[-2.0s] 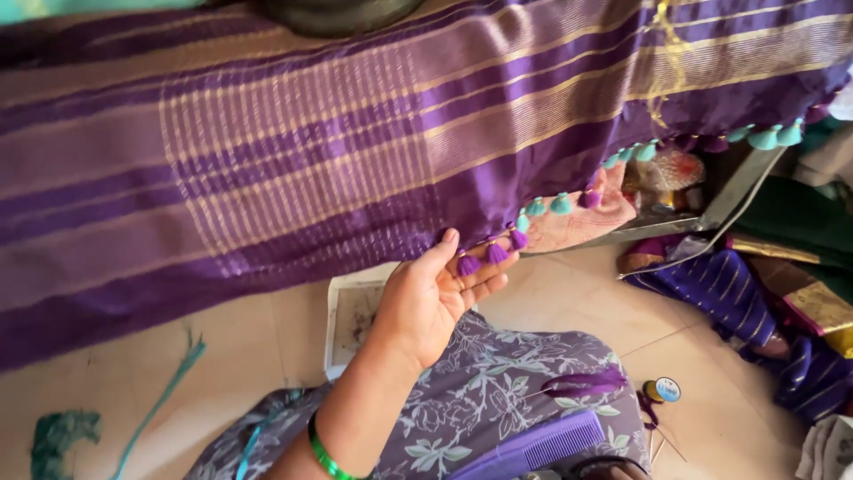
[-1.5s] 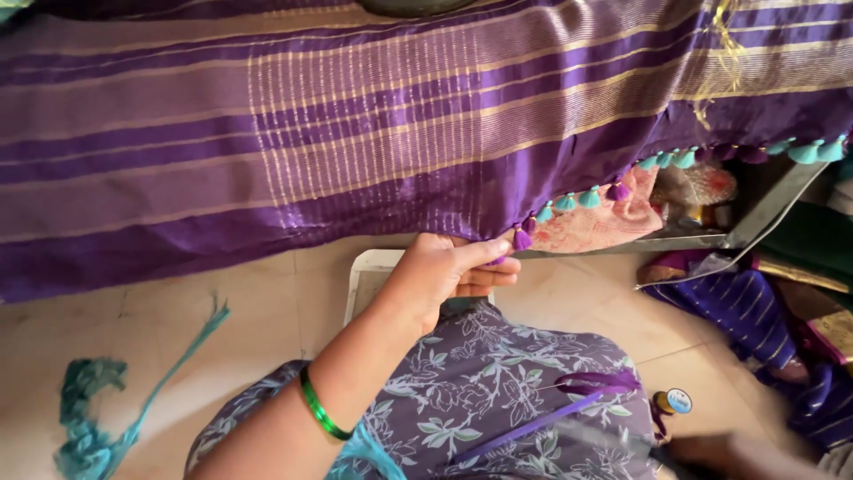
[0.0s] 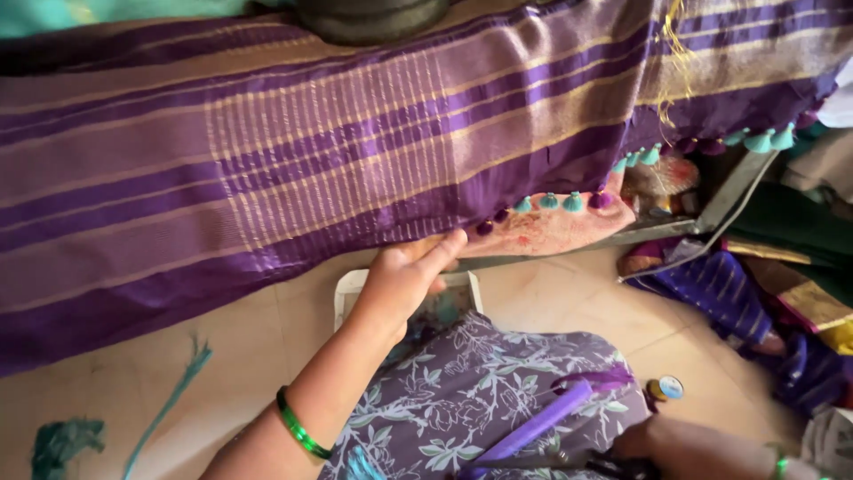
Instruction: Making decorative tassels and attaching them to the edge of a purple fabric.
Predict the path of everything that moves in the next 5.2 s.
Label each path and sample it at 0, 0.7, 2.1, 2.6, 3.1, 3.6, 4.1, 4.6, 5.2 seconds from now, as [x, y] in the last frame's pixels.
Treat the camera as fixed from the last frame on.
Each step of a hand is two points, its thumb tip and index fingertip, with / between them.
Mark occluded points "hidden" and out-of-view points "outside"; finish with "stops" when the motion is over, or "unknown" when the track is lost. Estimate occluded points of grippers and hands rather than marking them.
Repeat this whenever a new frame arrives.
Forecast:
purple plastic comb: [533, 429] [533, 429] [533, 429] [533, 429] [533, 429] [533, 429] [530, 478] [575, 459] [584, 381]
black-handled scissors: [576, 465] outside stops
short turquoise thread bundle: [363, 465] [363, 465] [363, 465] [363, 465] outside [441, 441] [521, 395] [591, 355] [579, 367]
short purple thread bundle: [596, 380] [618, 371] [460, 400] [487, 398] [525, 398] outside hidden hidden outside
thin metal crochet hook: hidden hidden [409, 375] outside [265, 472] [244, 403] hidden hidden hidden
purple striped saree with tassels: [407, 147] [395, 172] stops
left hand: [453, 237]/[462, 254] [483, 345]/[483, 348] [454, 396]/[454, 393] outside outside [253, 417]/[242, 414] [530, 310]/[525, 302] [569, 379]/[571, 378] [566, 403]/[569, 397]
right hand: outside/[618, 467] [541, 379]/[538, 375] [537, 320]/[538, 324] [510, 416]/[506, 412] [571, 381]/[571, 373] [405, 466]/[399, 448] outside/[554, 470] [623, 454]/[626, 444] [635, 400]/[632, 384]

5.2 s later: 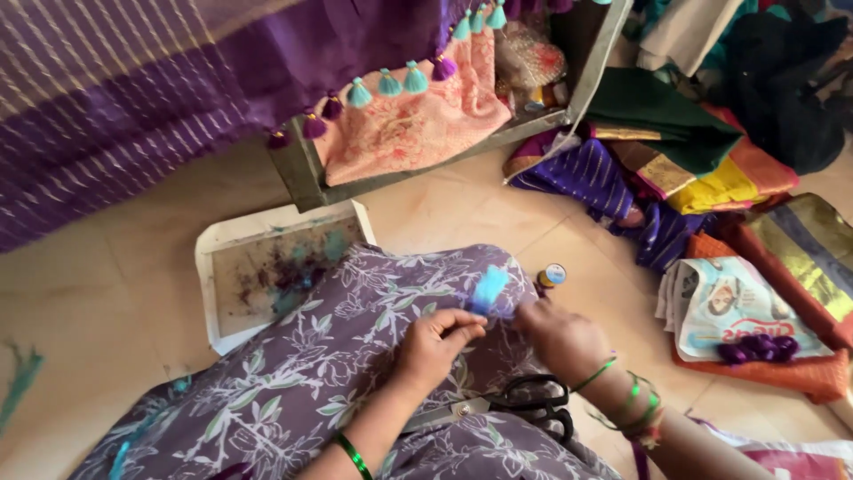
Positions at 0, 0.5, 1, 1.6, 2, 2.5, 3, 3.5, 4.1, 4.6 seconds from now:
purple plastic comb: [496, 307] [512, 290] [528, 273] [559, 286] [407, 415] stops
short turquoise thread bundle: [486, 292] [494, 294] [491, 300] [466, 298] [435, 310] [437, 253] [412, 273] [366, 267] [341, 281] [336, 248]
purple striped saree with tassels: [187, 87] [187, 87] [187, 87] [187, 87] [187, 87] [187, 87] [213, 59] [198, 54] [199, 50] [222, 78]
left hand: [477, 330]/[480, 323] [473, 332]/[473, 329] [469, 331]/[469, 327] [435, 296]/[435, 290] [433, 315]/[422, 293] [367, 306]/[362, 311] [313, 192]/[335, 223] [313, 204]/[322, 234] [319, 193]/[341, 230] [371, 214]/[374, 243]
right hand: [543, 315]/[539, 301] [546, 298]/[547, 290] [547, 298]/[550, 292] [584, 315]/[573, 305] [440, 314]/[428, 300] [486, 176]/[477, 177] [399, 225]/[393, 228] [374, 212]/[370, 218] [362, 217]/[364, 200] [372, 188]/[369, 161]

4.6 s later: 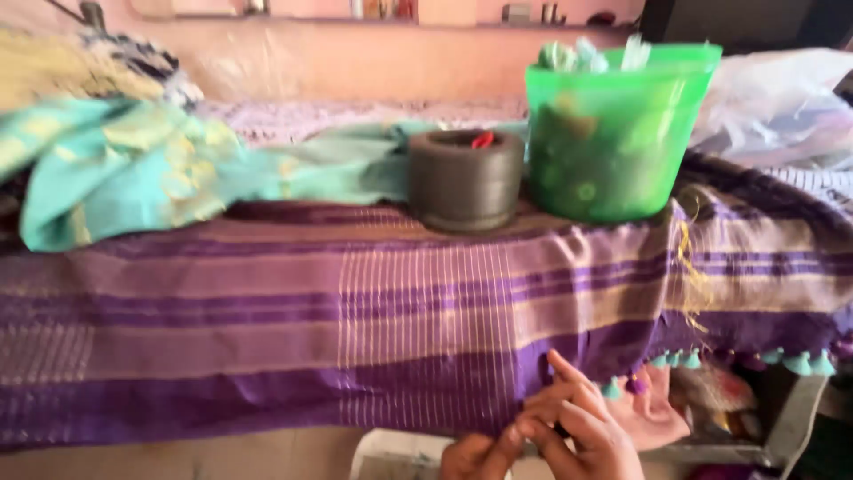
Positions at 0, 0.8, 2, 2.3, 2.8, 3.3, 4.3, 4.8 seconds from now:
purple plastic comb: outside outside outside outside outside [565, 470] [553, 430] outside
short turquoise thread bundle: [500, 446] [504, 406] [495, 428] [496, 433] [486, 420] [493, 425] [497, 419] [490, 433]
purple striped saree with tassels: [460, 320] [460, 301] [458, 306] [466, 309] [464, 316] [460, 304] [459, 300] [452, 304]
left hand: [513, 422]/[509, 447] [496, 394]/[511, 414] [496, 429]/[508, 429] [490, 411]/[485, 413] [498, 390]/[498, 410] [503, 396]/[508, 411] [497, 395]/[502, 411] [492, 418]/[502, 428]
right hand: [533, 410]/[538, 393] [554, 342]/[557, 349] [542, 396]/[517, 404] [513, 405]/[500, 402] outside outside/[559, 470] [557, 462]/[516, 427] outside

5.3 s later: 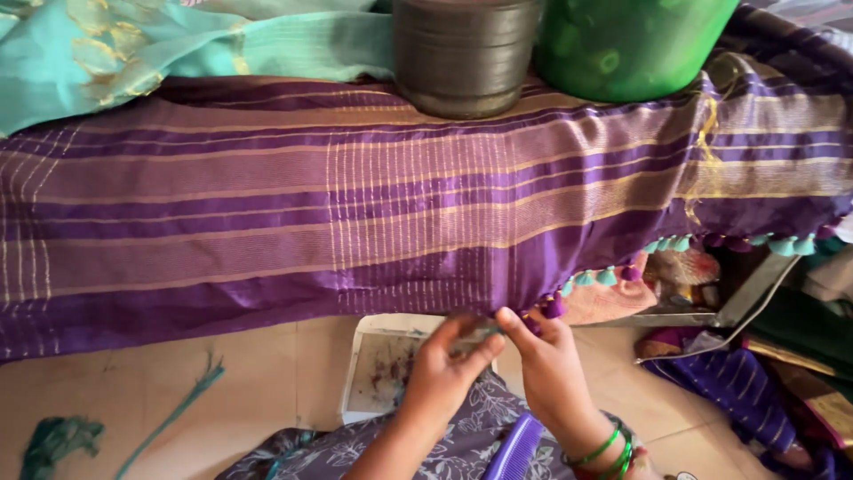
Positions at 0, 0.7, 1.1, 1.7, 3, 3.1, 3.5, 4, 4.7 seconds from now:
short turquoise thread bundle: [482, 329] [488, 338] [495, 343] [491, 343] [488, 327] [489, 320] [514, 354] [497, 329] [490, 321]
thin gold thread strand: hidden hidden hidden [667, 233] [654, 336] [661, 339] [604, 327] [541, 313] hidden
purple striped saree with tassels: [453, 207] [440, 212] [444, 207] [447, 206] [447, 194] [446, 194] [455, 198] [448, 188] [443, 187]
left hand: [494, 335]/[492, 334] [494, 340]/[479, 331] [491, 321]/[498, 325] [488, 318]/[491, 320] [475, 296]/[490, 303] [476, 295]/[490, 302] [502, 313]/[513, 316] [489, 295]/[502, 304] [481, 291]/[495, 298]
right hand: [505, 314]/[497, 309] [498, 314]/[487, 318] [516, 347]/[510, 331] [671, 242]/[660, 239] [771, 346]/[758, 343] [807, 336]/[791, 338] [536, 365]/[520, 329] [581, 337]/[571, 306] [600, 364]/[593, 361]

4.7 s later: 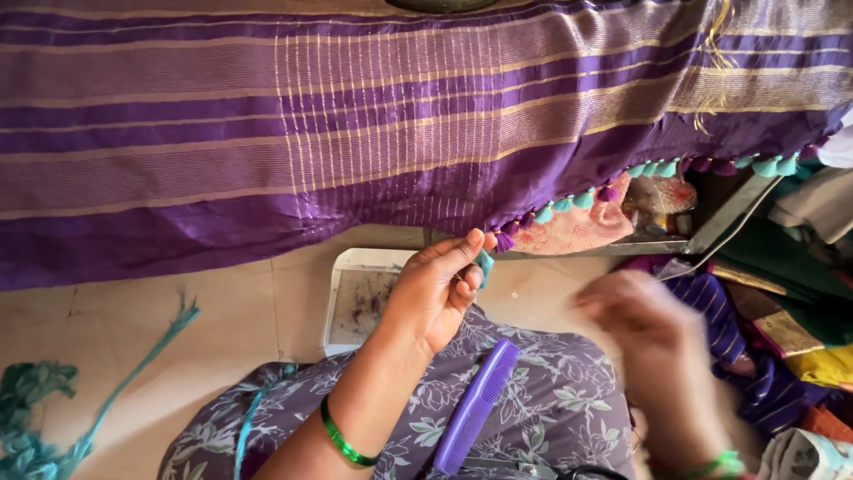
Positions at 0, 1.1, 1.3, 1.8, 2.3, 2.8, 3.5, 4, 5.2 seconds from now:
short turquoise thread bundle: [482, 268] [483, 265] [483, 271] [480, 267] [498, 284] [498, 289] [482, 279] [498, 310] [479, 274]
thin gold thread strand: hidden [480, 306] [472, 287] [522, 306] [496, 299] [484, 313] [526, 282] [534, 257] [486, 252]
purple striped saree with tassels: [433, 120] [427, 123] [430, 121] [436, 128] [437, 133] [435, 141] [441, 135] [455, 147] [438, 128]
left hand: [473, 236]/[488, 244] [476, 236]/[488, 244] [476, 240]/[488, 248] [476, 245]/[485, 252] [494, 256]/[505, 266] [495, 259]/[506, 268] [471, 246]/[486, 255] [510, 280]/[516, 284] [480, 275]/[480, 271]

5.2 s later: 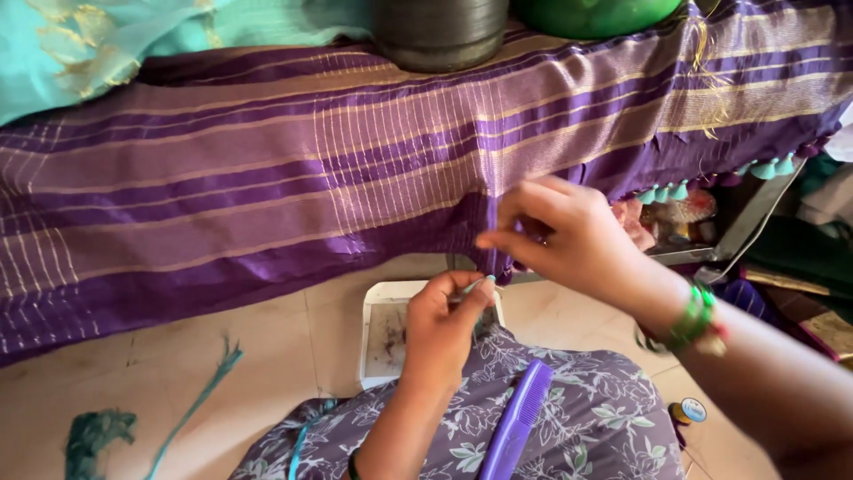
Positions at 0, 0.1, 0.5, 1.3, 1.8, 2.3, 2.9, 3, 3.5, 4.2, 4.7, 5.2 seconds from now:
short turquoise thread bundle: [488, 285] [479, 303] [476, 305] [475, 306] [480, 294] [485, 283] [492, 299] [482, 304] [492, 292] [491, 295] [495, 286] [498, 278]
thin gold thread strand: [490, 264] [490, 267] [488, 278] [498, 283] [493, 281] [489, 279] [485, 276] [483, 275] [488, 275] hidden hidden hidden
purple striped saree with tassels: [440, 160] [436, 153] [437, 164] [447, 167] [459, 165] [438, 173] stops
left hand: [489, 286]/[489, 283] [485, 285]/[488, 279] [477, 290]/[473, 282] [477, 291]/[480, 285] [480, 291]/[476, 273] [491, 287]/[480, 282] [490, 282]/[479, 287] [475, 277]/[472, 281] [490, 283]/[486, 286] [488, 279]/[488, 276] [483, 278]/[480, 274] [491, 299]/[493, 293]
right hand: [483, 255]/[496, 230] [494, 281]/[493, 250] [514, 297]/[499, 293] [524, 293]/[515, 286] [484, 260]/[472, 254] [504, 272]/[498, 270] [496, 272]/[495, 276] [497, 273]/[497, 275] [497, 272]/[497, 273] [511, 266]/[492, 245] [497, 271]/[489, 263] [506, 245]/[508, 244]

